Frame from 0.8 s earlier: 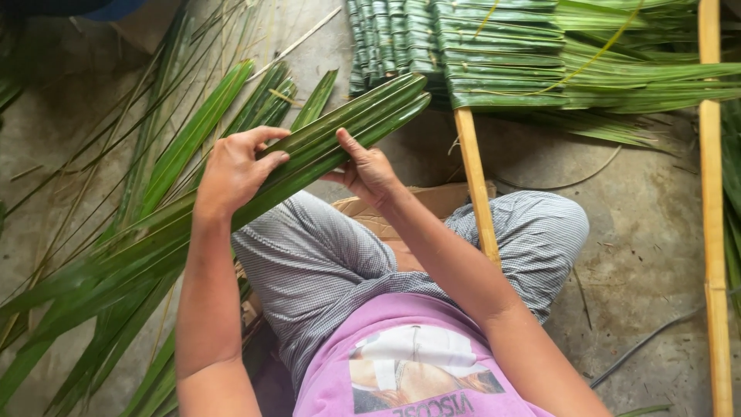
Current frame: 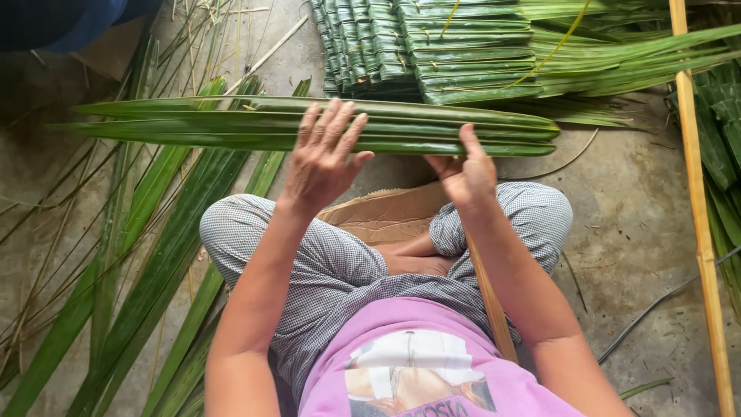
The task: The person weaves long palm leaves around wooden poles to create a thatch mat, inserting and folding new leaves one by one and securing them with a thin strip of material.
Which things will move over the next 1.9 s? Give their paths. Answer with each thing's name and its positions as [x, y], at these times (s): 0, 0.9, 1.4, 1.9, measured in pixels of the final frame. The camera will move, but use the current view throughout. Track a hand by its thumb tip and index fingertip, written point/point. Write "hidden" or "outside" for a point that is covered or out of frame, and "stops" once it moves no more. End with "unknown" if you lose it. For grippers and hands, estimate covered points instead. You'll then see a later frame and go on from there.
bunch of long green palm leaves: [313, 125] [331, 151] [350, 152] [352, 154]
left hand: [377, 150]/[368, 117] [436, 154]/[437, 120] [439, 152]/[440, 118] [439, 148]/[437, 118]
right hand: [465, 125]/[459, 127] [485, 117]/[479, 120] [489, 113]/[485, 120] [446, 118]/[447, 125]

